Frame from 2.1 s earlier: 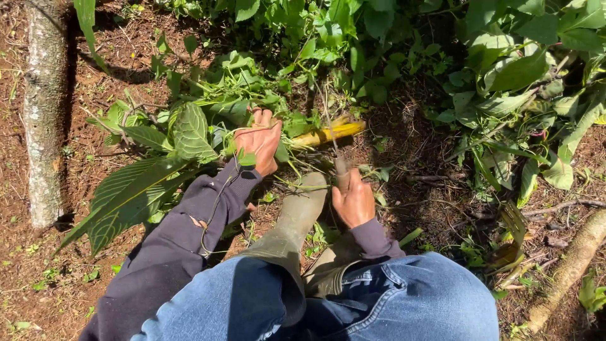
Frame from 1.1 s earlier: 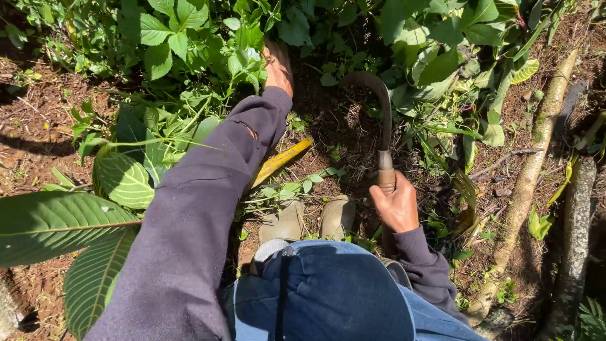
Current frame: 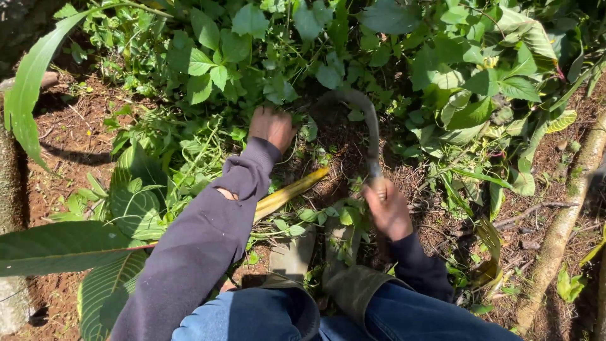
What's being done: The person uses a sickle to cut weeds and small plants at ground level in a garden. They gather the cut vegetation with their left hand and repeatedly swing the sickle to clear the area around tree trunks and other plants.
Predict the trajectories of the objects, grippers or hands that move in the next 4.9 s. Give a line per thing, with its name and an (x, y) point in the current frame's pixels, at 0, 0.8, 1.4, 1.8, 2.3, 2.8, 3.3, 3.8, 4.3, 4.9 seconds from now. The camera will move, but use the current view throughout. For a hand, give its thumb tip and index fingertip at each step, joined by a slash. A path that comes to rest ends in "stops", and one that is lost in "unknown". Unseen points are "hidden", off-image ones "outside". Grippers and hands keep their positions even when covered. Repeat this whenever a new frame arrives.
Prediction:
curved sickle with wooden handle: (373, 153) (361, 124) (359, 125) (353, 149) (345, 135) (342, 157) (317, 138) (267, 131) (283, 138) (294, 149)
left hand: (289, 130)/(281, 127) (303, 98)/(298, 95) (281, 143)/(280, 137) (301, 143)/(297, 141) (285, 128)/(282, 134) (229, 147)/(225, 157) (233, 169)/(229, 174) (236, 182)/(225, 178) (231, 171)/(227, 134) (226, 149)/(222, 137)
right hand: (363, 185)/(367, 190) (350, 156)/(360, 163) (347, 167)/(352, 173) (346, 184)/(352, 189) (341, 174)/(344, 176) (344, 191)/(346, 191) (319, 177)/(324, 175) (296, 172)/(299, 157) (300, 179)/(306, 169) (309, 188)/(313, 178)

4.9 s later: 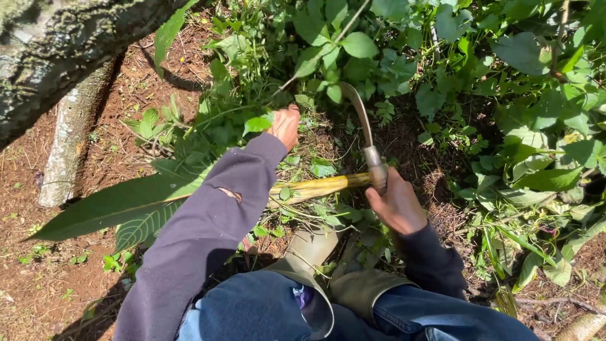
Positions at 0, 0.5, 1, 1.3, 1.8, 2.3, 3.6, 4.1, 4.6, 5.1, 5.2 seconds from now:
curved sickle with wooden handle: (368, 144) (354, 114) (350, 116) (349, 95) (368, 134) (366, 128) (408, 149) (386, 167) (396, 153) (394, 169) (393, 176)
left hand: (288, 123)/(288, 110) (272, 158)/(271, 143) (298, 100)/(302, 60) (294, 75)/(293, 72) (301, 115)/(306, 107) (292, 128)/(294, 124) (341, 117)/(320, 83) (314, 120)/(315, 106) (316, 124)/(314, 116) (323, 167)/(316, 161) (326, 172)/(320, 158)
right hand: (368, 186)/(374, 179) (355, 166)/(362, 151) (348, 165)/(359, 158) (349, 148)/(358, 140) (359, 175)/(370, 165) (362, 177)/(372, 168) (388, 189)/(398, 192) (376, 183)/(385, 186) (384, 187)/(386, 193) (388, 195)/(388, 207) (387, 203)/(388, 213)

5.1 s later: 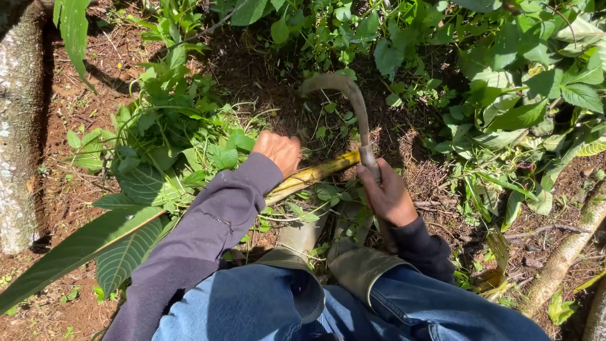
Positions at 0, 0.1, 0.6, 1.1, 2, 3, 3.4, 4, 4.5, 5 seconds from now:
curved sickle with wooden handle: (365, 140) (365, 147) (421, 120) (419, 118) (405, 118) (372, 122) (367, 116) (403, 113) (434, 89) (384, 93)
left hand: (294, 151)/(287, 148) (297, 157)/(290, 143) (335, 151)/(347, 113) (326, 51)/(321, 64) (314, 76)/(310, 71) (308, 82)/(306, 75) (307, 84)/(305, 76) (300, 91)/(302, 81) (299, 90)/(302, 77) (296, 90)/(297, 80)
right hand: (363, 167)/(365, 179) (363, 175)/(367, 185) (402, 150)/(399, 160) (397, 149)/(402, 153) (387, 143)/(382, 151) (367, 136)/(368, 145) (367, 133)/(366, 136) (381, 139)/(382, 147) (393, 125)/(391, 129) (364, 125)/(365, 130)

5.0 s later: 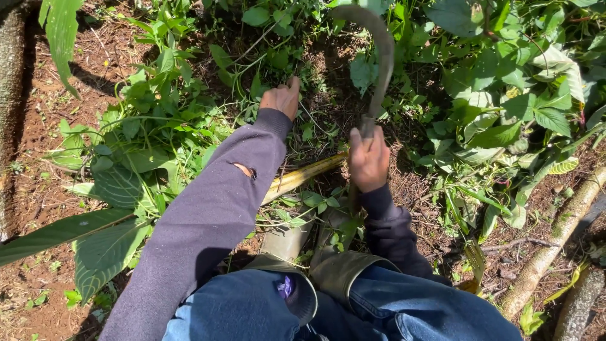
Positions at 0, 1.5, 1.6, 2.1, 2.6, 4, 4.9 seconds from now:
curved sickle with wooden handle: (375, 106) (332, 111) (342, 126) (372, 116) (375, 106) (332, 115) (331, 126)
left hand: (289, 98)/(291, 88) (269, 112)/(273, 102) (268, 109)/(271, 99) (312, 78)/(312, 54) (302, 87)/(299, 79) (272, 104)/(278, 98) (277, 135)/(279, 114)
right hand: (354, 136)/(355, 141) (326, 133)/(337, 143) (326, 148)/(337, 159) (359, 137)/(359, 138) (362, 130)/(365, 117) (328, 134)/(327, 124) (330, 145)/(326, 135)

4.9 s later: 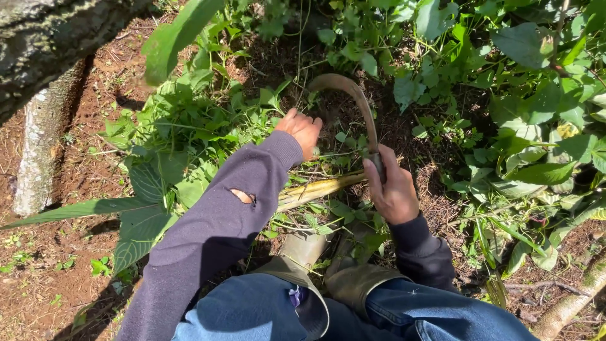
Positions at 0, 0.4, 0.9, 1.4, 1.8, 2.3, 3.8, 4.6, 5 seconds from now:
curved sickle with wooden handle: (372, 140) (399, 124) (370, 128) (382, 139) (382, 137) (360, 82) (393, 157) (389, 174) (320, 107)
bundle of leafy green weeds: (185, 153) (185, 153) (185, 153) (185, 153) (185, 153) (185, 153) (185, 153) (185, 153) (201, 150)
left hand: (312, 141)/(317, 120) (335, 95)/(303, 56) (312, 106)/(313, 96) (325, 118)/(329, 123) (309, 141)/(301, 143) (347, 101)/(344, 117) (292, 128)/(283, 134) (308, 126)/(314, 118) (285, 174)/(291, 137)
right hand: (369, 159)/(366, 148) (386, 152)/(386, 139) (366, 150)/(367, 141) (377, 165)/(375, 155) (375, 164)/(379, 147) (366, 124)/(369, 111) (384, 186)/(384, 174) (378, 203)/(381, 189) (327, 140)/(329, 124)

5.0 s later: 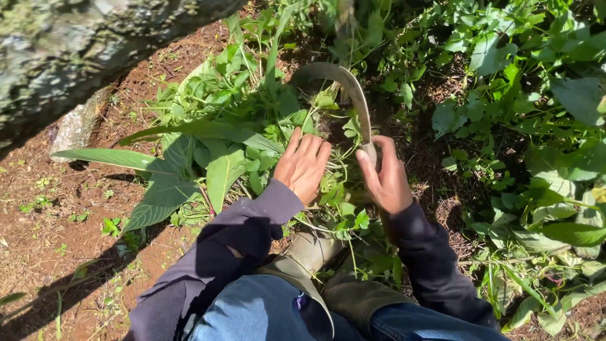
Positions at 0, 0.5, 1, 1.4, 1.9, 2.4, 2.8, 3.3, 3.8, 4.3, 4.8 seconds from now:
curved sickle with wooden handle: (364, 123) (345, 131) (329, 119) (335, 120) (343, 122) hidden hidden hidden hidden hidden hidden
bundle of leafy green weeds: (241, 137) (233, 154) (233, 141) (272, 100) (273, 100) (367, 107) (541, 194) (558, 260) outside outside outside
left hand: (311, 179)/(326, 145) (259, 193)/(168, 193) (248, 172)/(201, 190) (274, 105)/(217, 88) (283, 128)/(225, 129) (375, 159)/(319, 128) (477, 232)/(431, 178) (449, 256)/(435, 225) (415, 338)/(432, 297) outside outside
right hand: (363, 156)/(368, 142) (350, 146)/(356, 156) (335, 129)/(342, 146) (345, 122)/(345, 142) (344, 132)/(348, 152) (422, 183)/(416, 182) (485, 279)/(481, 281) (484, 323)/(448, 309) outside outside outside

